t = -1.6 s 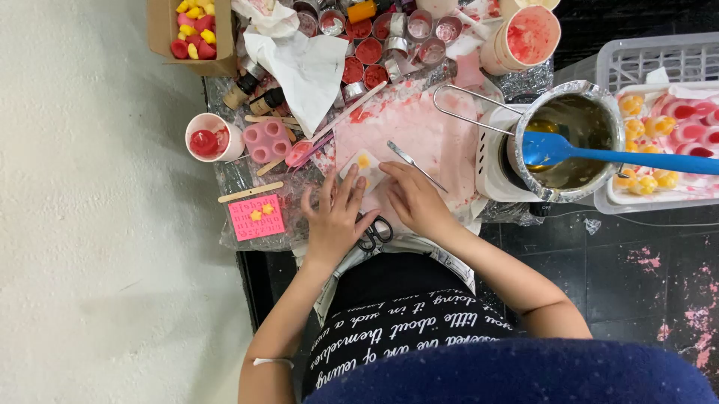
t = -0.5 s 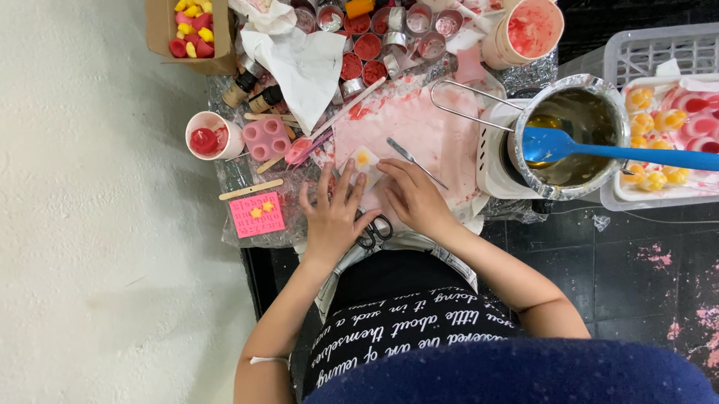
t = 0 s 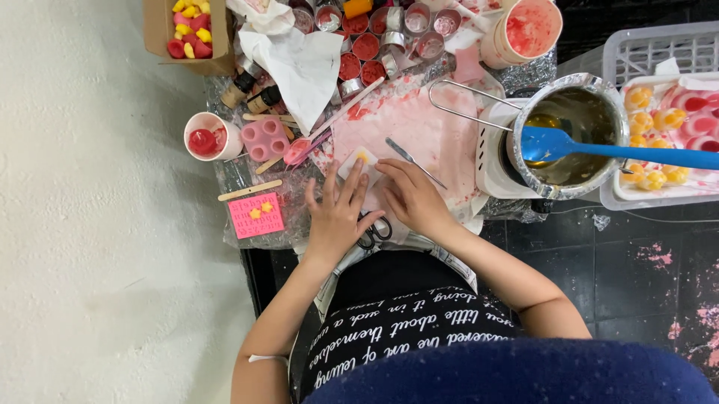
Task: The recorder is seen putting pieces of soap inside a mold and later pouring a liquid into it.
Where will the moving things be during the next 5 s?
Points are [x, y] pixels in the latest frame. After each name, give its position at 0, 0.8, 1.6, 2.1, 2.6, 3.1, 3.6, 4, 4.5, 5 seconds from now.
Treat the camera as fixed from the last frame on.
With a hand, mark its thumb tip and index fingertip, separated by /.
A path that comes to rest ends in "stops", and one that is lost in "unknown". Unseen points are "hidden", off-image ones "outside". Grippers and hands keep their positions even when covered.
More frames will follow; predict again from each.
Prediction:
white silicone star mold: [362, 166] [362, 166] [362, 166] [362, 166] [361, 174] [367, 180] [368, 187] [369, 189] stops
yellow soap star: [363, 157] [363, 157] [363, 157] [363, 157] [360, 164] [365, 171] [355, 188] [358, 192] [357, 196] [362, 199]
yellow soap star: hidden [363, 180] [363, 180] [363, 180] [361, 185] [373, 191] [381, 193] [383, 192] [385, 191] hidden
left hand: [383, 212]/[362, 174] [378, 210]/[360, 173] [382, 211]/[366, 173] [375, 209]/[359, 173] [367, 194]/[340, 164] [377, 208]/[343, 177] [375, 201]/[359, 175] [379, 200]/[371, 187] [379, 200]/[368, 183] [382, 205]/[372, 186]
right hand: [386, 191]/[379, 166] [386, 191]/[378, 166] [385, 191]/[377, 166] [384, 190]/[377, 167] [374, 188]/[378, 156] [374, 197]/[371, 168] [384, 195]/[377, 179] [388, 197]/[381, 180] [386, 196]/[382, 191] [386, 192]/[382, 190]

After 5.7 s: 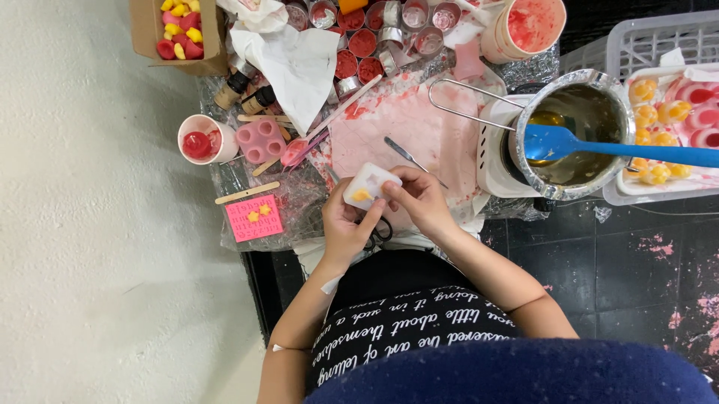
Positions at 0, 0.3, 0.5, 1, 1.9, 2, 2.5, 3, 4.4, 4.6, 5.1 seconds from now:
yellow soap star: hidden hidden [389, 184] [384, 181] [379, 180] [379, 180] [373, 180] [355, 190] [239, 209] stops
left hand: [381, 202]/[369, 180] [376, 201]/[367, 180] [362, 196]/[362, 178] [357, 191]/[360, 179] [387, 188]/[370, 171] [384, 186]/[371, 174] [369, 190]/[366, 170] [364, 195]/[350, 180] [356, 207]/[345, 181] [364, 205]/[348, 183] [369, 200]/[352, 180]
right hand: [387, 185]/[380, 186] [389, 183]/[382, 184] [390, 182]/[381, 183] [389, 186]/[383, 170] [396, 180]/[384, 183] [396, 180]/[385, 184] [396, 179]/[389, 185] [393, 178]/[387, 183] [376, 199]/[371, 171] [379, 194]/[376, 169] [379, 198]/[380, 169]

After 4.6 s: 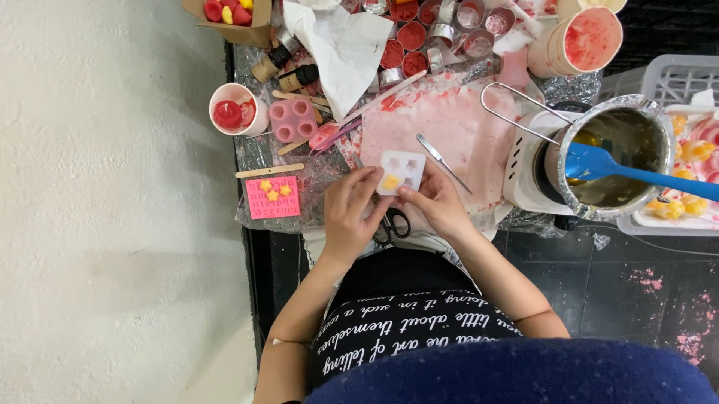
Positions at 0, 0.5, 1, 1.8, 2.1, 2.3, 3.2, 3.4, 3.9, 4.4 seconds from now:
white silicone star mold: [401, 174] [404, 175] [407, 174] [402, 172] [402, 167] [404, 167] [415, 168] stops
yellow soap star: [391, 182] [390, 183] [393, 179] [371, 171] [375, 175] [395, 182] [566, 161] [579, 170] stops
left hand: [390, 196]/[379, 172] [395, 193]/[381, 170] [398, 187]/[384, 165] [366, 171]/[371, 166] [366, 168]/[374, 167] [389, 175]/[392, 171] [569, 153]/[574, 149] [592, 166]/[594, 147] [576, 179]/[584, 156] [577, 179]/[584, 159]
right hand: [403, 188]/[401, 163] [402, 193]/[405, 164] [405, 192]/[410, 162] [401, 189]/[406, 163] [401, 188]/[412, 165] [403, 187]/[403, 182] [604, 167]/[601, 155] [585, 172]/[585, 159] [584, 171]/[587, 170] [579, 175]/[589, 173]

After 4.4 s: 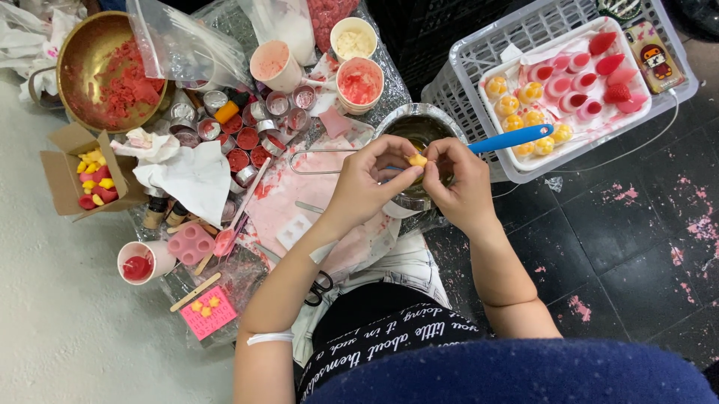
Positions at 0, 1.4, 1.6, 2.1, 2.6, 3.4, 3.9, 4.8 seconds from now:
left hand: [416, 172]/[413, 154] [414, 167]/[419, 147] [416, 166]/[421, 139] [419, 172]/[428, 156] [415, 169]/[418, 150] [412, 167]/[418, 142] [415, 169]/[417, 151] [418, 172]/[421, 151]
right hand: [426, 163]/[431, 158] [446, 153]/[435, 144] [434, 162]/[430, 149] [430, 165]/[432, 160] [435, 162]/[431, 154] [438, 157]/[441, 150] [426, 168]/[429, 154] [430, 165]/[434, 156]

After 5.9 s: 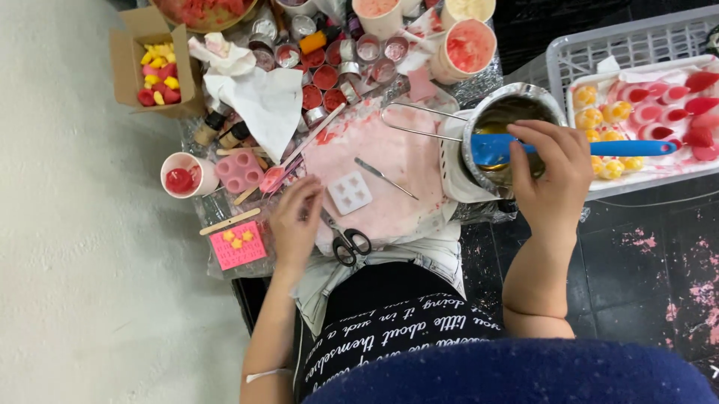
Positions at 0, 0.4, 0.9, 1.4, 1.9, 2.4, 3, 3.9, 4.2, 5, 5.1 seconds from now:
yellow soap star: [380, 193] [344, 203] [342, 203] [343, 199] [347, 198] [347, 198] [347, 198] [349, 196] stops
left hand: [322, 196]/[320, 186] [349, 210]/[338, 201] [344, 213]/[335, 201] [348, 209]/[337, 200] [347, 210]/[340, 204] [366, 222]/[348, 191] [349, 215]/[342, 199] [352, 218]/[340, 202] [348, 219]/[338, 207] [349, 213]/[341, 197] [355, 216]/[344, 196]
right hand: [516, 145]/[515, 134] [390, 209]/[383, 204] [357, 209]/[345, 196] [356, 211]/[354, 200] [362, 213]/[355, 202] [371, 205]/[364, 193] [364, 214]/[351, 199] [358, 219]/[346, 193] [358, 223]/[344, 201] [362, 216]/[348, 192] [373, 207]/[356, 186]

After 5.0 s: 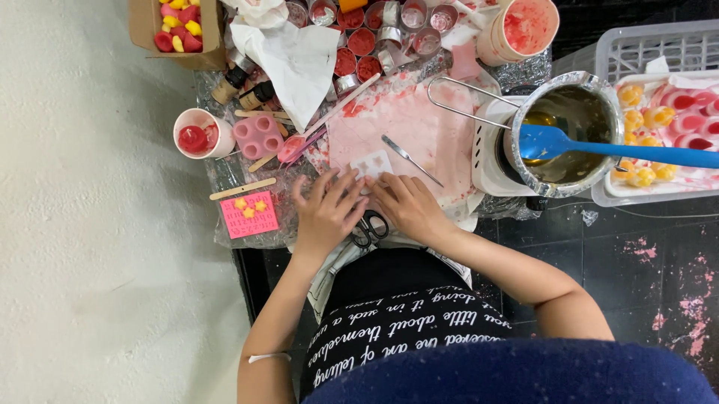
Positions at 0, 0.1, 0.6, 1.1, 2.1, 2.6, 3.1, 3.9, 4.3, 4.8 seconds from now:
left hand: [363, 199]/[358, 181] [369, 204]/[361, 181] [382, 207]/[363, 176] [387, 210]/[365, 176] [381, 209]/[369, 172] [387, 211]/[375, 176] [378, 210]/[368, 176] [377, 217]/[368, 175] [384, 216]/[373, 173] [383, 219]/[368, 173]
right hand: [376, 205]/[367, 178] [390, 196]/[377, 172] [394, 186]/[382, 168] [394, 186]/[380, 163] [394, 187]/[380, 166] stops

